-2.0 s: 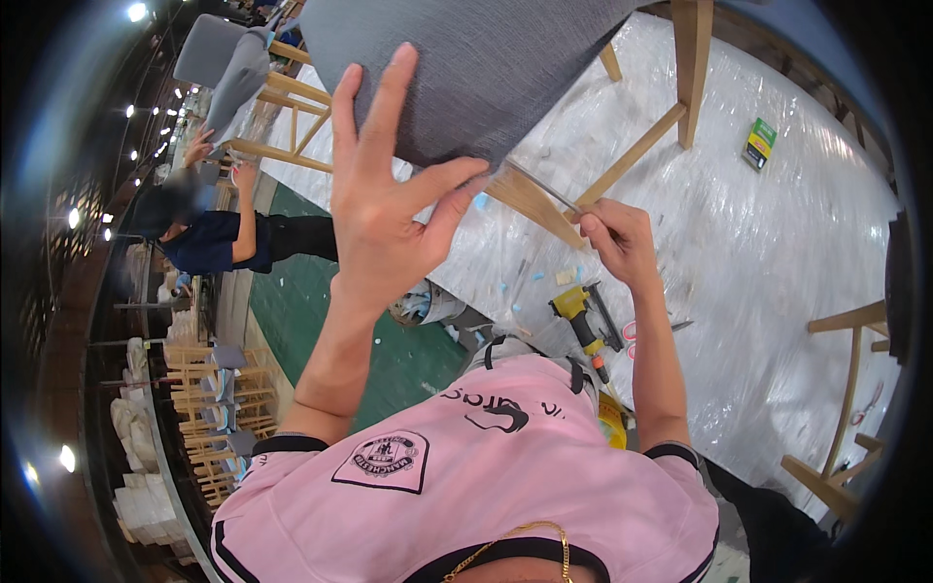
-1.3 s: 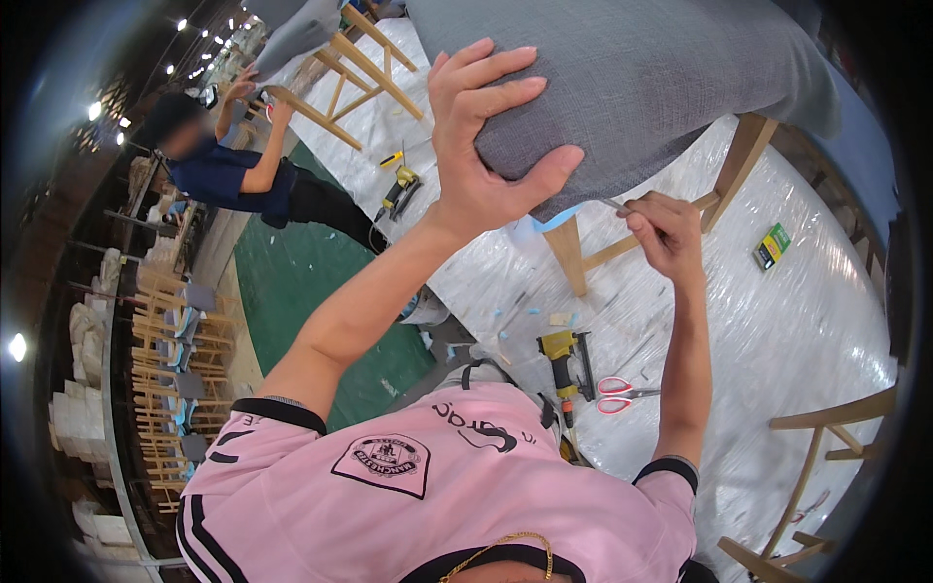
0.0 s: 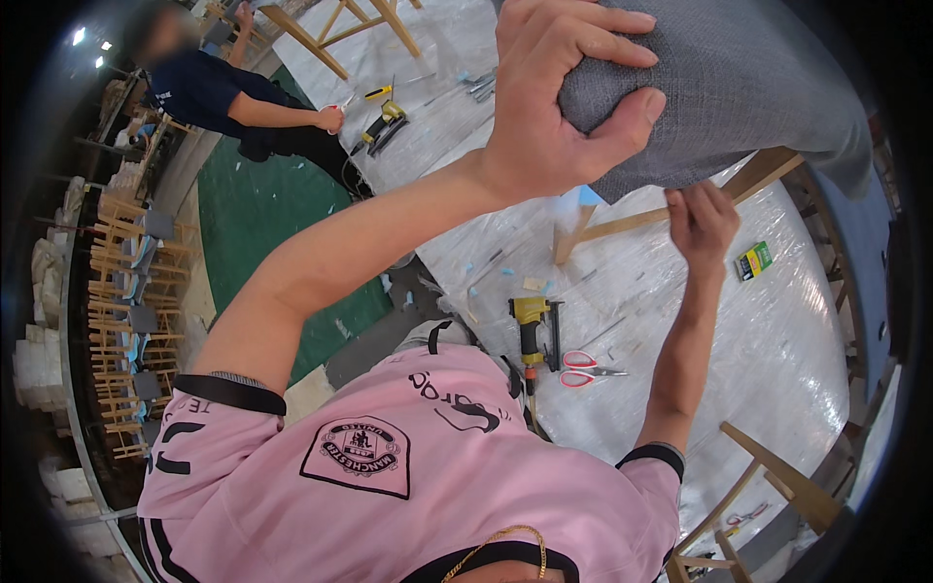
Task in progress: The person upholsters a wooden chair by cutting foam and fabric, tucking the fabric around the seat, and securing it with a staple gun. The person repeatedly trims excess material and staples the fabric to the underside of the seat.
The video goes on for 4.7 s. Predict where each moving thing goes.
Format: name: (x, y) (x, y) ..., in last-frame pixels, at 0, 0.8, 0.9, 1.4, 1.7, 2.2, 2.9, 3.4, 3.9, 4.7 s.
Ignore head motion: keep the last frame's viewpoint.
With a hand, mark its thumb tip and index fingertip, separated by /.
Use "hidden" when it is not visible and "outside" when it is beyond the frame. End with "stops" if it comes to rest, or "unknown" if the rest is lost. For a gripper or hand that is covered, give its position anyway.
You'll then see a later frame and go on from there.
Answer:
long screwdriver with yellow and black handle: (674, 191) (671, 204) (666, 204) (624, 208) (606, 211) (590, 220) (637, 365) (633, 370) (623, 382) (643, 356)
grey fabric seat cover: (700, 87) (714, 92) (712, 96) (713, 96) (711, 93) (710, 87) (702, 105) (662, 63) (648, 108) (691, 113)
left hand: (639, 95)/(639, 54) (644, 106)/(650, 51) (643, 105)/(648, 49) (650, 108)/(643, 19) (643, 114)/(641, 35) (651, 120)/(647, 37) unknown
right hand: (662, 186)/(671, 187) (664, 210)/(668, 205) (659, 209)/(661, 205) (617, 223)/(609, 226) (601, 218)/(590, 230) (586, 229)/(570, 241) (641, 330)/(652, 325) (625, 160)/(594, 205) (601, 200)/(574, 239) (634, 349)/(647, 349)

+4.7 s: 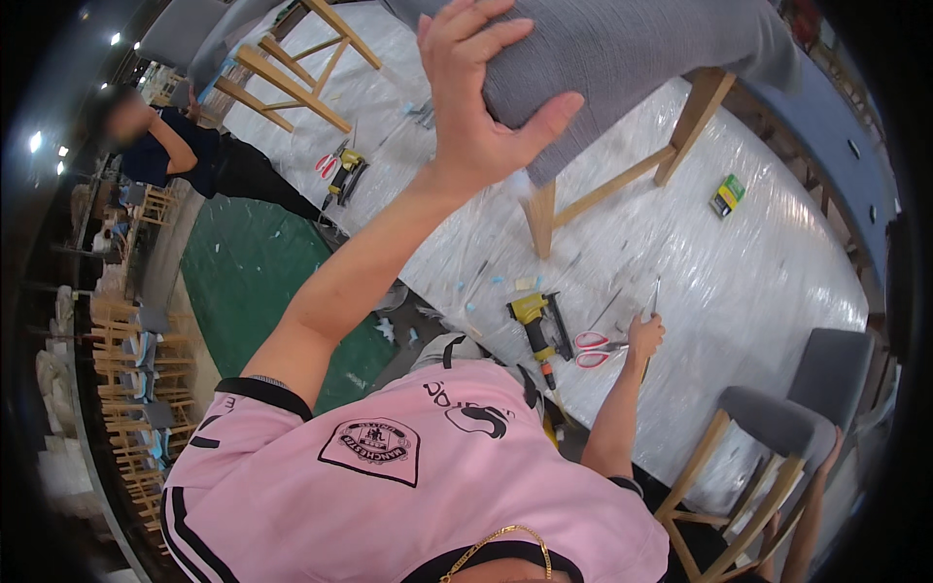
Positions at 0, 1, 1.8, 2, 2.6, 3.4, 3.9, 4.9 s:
long screwdriver with yellow and black handle: (652, 321) (616, 204) (623, 168) (612, 153) (619, 135) (612, 140) (646, 343) hidden
grey fabric seat cover: (598, 61) (574, 69) (575, 90) (557, 85) (601, 64) (594, 61) (586, 26) (548, 17)
left hand: (569, 94)/(528, 19) (562, 104)/(513, 26) (561, 100)/(506, 23) (563, 100)/(508, 23) (568, 94)/(526, 16) (571, 91)/(524, 15) (584, 101)/(533, 17) (654, 64)/outside
right hand: (640, 316)/(652, 312) (612, 219)/(615, 217) (611, 176)/(613, 178) (599, 161)/(602, 164) (606, 147)/(616, 145) (613, 158)/(633, 167) (643, 340)/(654, 337) (572, 160)/(554, 199)

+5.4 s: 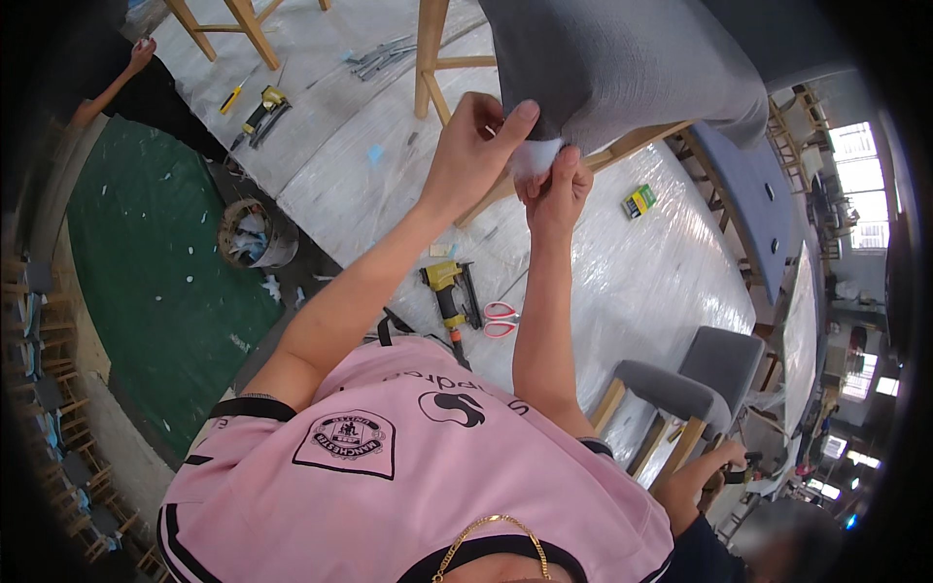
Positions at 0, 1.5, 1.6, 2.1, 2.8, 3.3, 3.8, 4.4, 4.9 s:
yellow pneumatic staple gun: (449, 293) (449, 293) (449, 293) (449, 293) (449, 293) (449, 293) (449, 293) (455, 289) (628, 260)
small flat piece of wood: (440, 249) hidden hidden hidden (614, 168) (615, 157) (537, 254) (493, 256) (493, 256)
grey fabric seat cover: (605, 61) (604, 81) (592, 56) (582, 44) (570, 54) (575, 47) (581, 48) (588, 46) (576, 38)
left hand: (532, 109)/(518, 136) (555, 146)/(546, 124) (554, 152)/(548, 127) (559, 149)/(552, 129) (576, 151)/(578, 128) (577, 152)/(579, 129) (570, 152)/(570, 123) (531, 118)/(533, 100) (526, 107)/(536, 91)
right hand: (577, 154)/(539, 184) (454, 223)/(446, 226) (432, 252)/(434, 244) (446, 236)/(451, 232) (596, 179)/(613, 188) (601, 161)/(621, 172) (535, 255)/(537, 256) (441, 304)/(452, 295) (563, 240)/(579, 222)

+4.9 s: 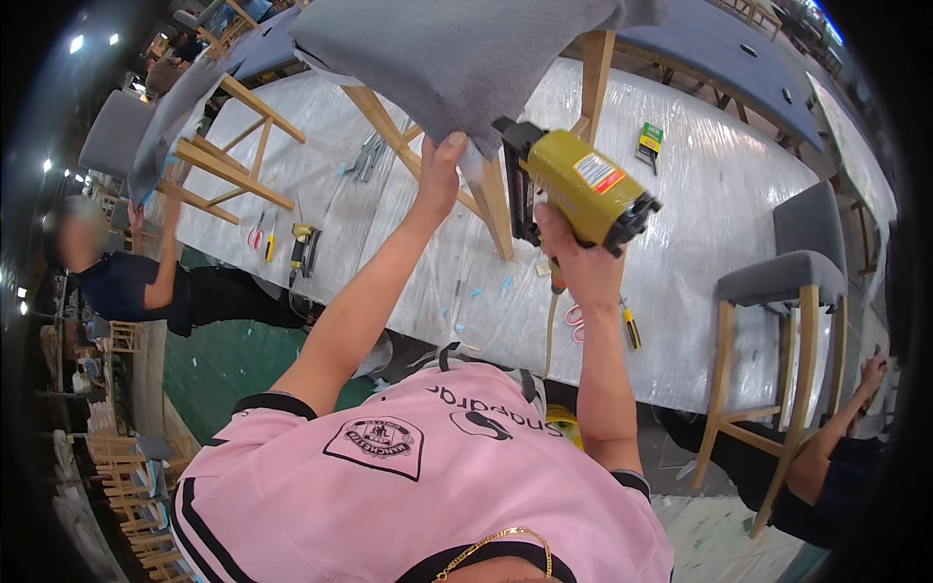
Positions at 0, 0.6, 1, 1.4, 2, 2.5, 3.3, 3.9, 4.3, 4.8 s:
yellow pneumatic staple gun: (566, 192) (544, 155) (467, 219) (454, 201) (539, 287) (520, 323) (519, 331) stops
grey fabric seat cover: (452, 55) (449, 40) (463, 48) (438, 48) (447, 57) (446, 76) (448, 88) (458, 95) stops
white batting sheet: (471, 163) (471, 163) (471, 163) (471, 163) (471, 163) (471, 163) (433, 171) (400, 164) (397, 164) (418, 170)
left hand: (455, 134)/(461, 115) (464, 132)/(464, 115) (532, 163)/(527, 136) (515, 180)/(522, 158) (505, 143)/(509, 124) (425, 159)/(420, 146) (396, 147)/(403, 168) (442, 218)/(456, 207) (413, 165)/(425, 163) (454, 163)/(457, 169)
right hand: (532, 214)/(543, 192) (522, 184)/(533, 164) (449, 243)/(479, 203) (438, 222)/(476, 182) (501, 304)/(529, 268) (505, 338)/(520, 311) (471, 115)/(476, 136) (570, 307)/(577, 311) (563, 321)/(576, 330) (571, 328)/(569, 336)

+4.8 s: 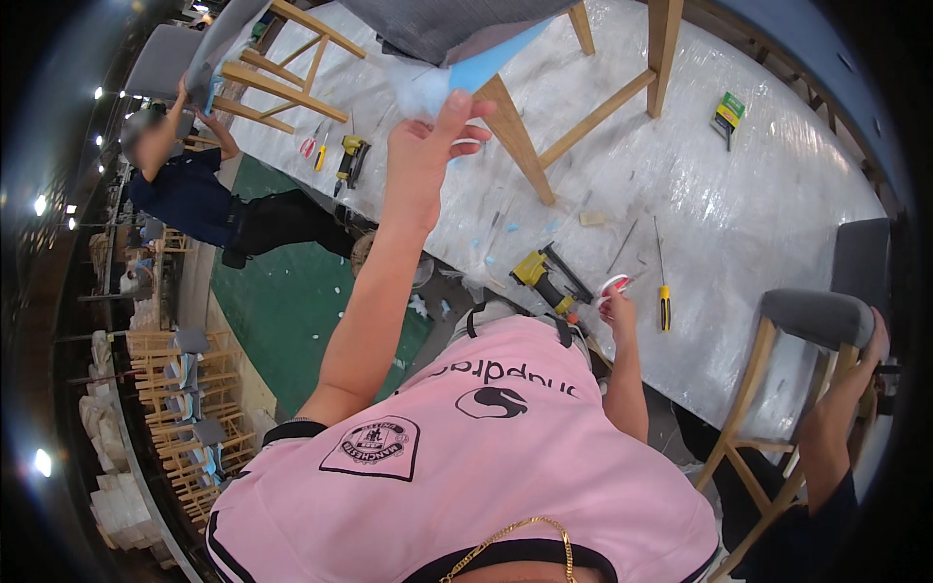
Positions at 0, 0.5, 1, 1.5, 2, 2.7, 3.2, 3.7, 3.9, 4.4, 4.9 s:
scissors with red and white handles: (617, 287) (580, 164) (560, 124) (552, 112) (555, 113) (572, 113) hidden hidden hidden hidden hidden
grey fabric seat cover: (445, 25) (445, 25) (445, 25) (445, 25) outside (447, 7) (425, 31) stops
piece of blue foam: (469, 73) (463, 67) (465, 68) (480, 69) (480, 69) (480, 69) (442, 62) (450, 59) (432, 43) (458, 69) (468, 72)
white batting sheet: (421, 93) (407, 85) (403, 91) (422, 93) (417, 87) (408, 77) hidden hidden hidden (408, 83) (413, 86)
left hand: (457, 88)/(472, 95) (460, 79)/(452, 90) (458, 80)/(447, 91) (479, 134)/(457, 122) (465, 35)/(431, 42) (465, 65)/(440, 37) (412, 65)/(441, 61) (435, 53)/(472, 48) (407, 47)/(445, 33) (458, 65)/(470, 61) (477, 70)/(484, 70)
right hand: (605, 288)/(602, 296) (544, 195)/(560, 168) (521, 157)/(526, 116) (501, 132)/(514, 99) (508, 139)/(516, 109) (528, 141)/(551, 124) (597, 90)/(626, 60) (588, 39)/(632, 39) (591, 35)/(630, 32) (567, 50)/(612, 26) (601, 66)/(609, 26)

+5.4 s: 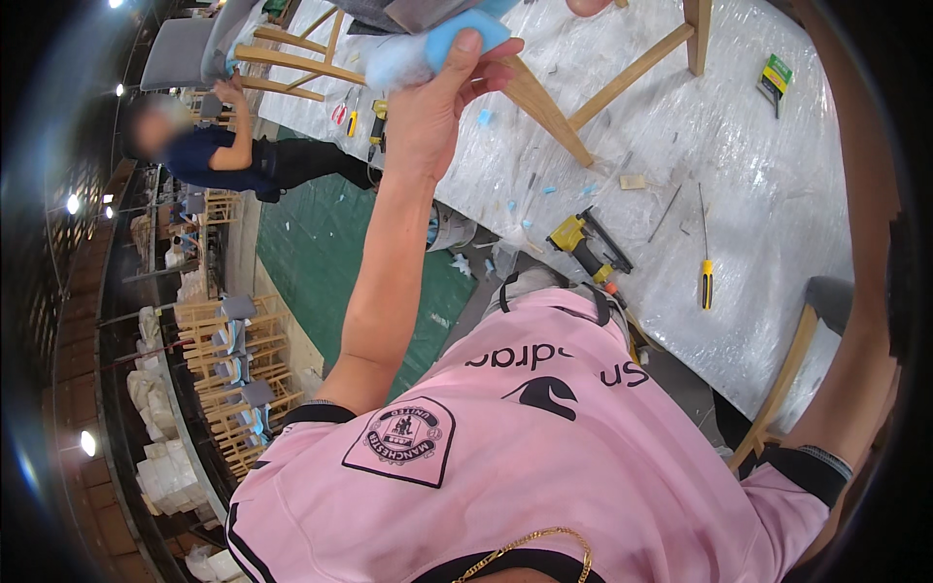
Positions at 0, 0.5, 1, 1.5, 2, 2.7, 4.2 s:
scissors with red and white handles: hidden hidden (671, 88) (595, 76) (591, 94) (583, 117) (559, 102)
piece of blue foam: (464, 39) (477, 42) (455, 99) (494, 85) (509, 87) (379, 44) (490, 72)
white batting sheet: (395, 63) (401, 65) (411, 64) (400, 60) (414, 48) (417, 62) (487, 40)
left hand: (473, 36)/(487, 32) (498, 47)/(508, 43) (380, 62)/(464, 54) (449, 55)/(500, 55) (473, 59)/(530, 63) (398, 43)/(375, 22) (469, 57)/(524, 53)
right hand: (546, 30)/outside (570, 28)/outside (647, 137)/(681, 92) (568, 129)/(645, 93) (547, 145)/(646, 114) (515, 157)/(637, 133) (512, 138)/(602, 113)

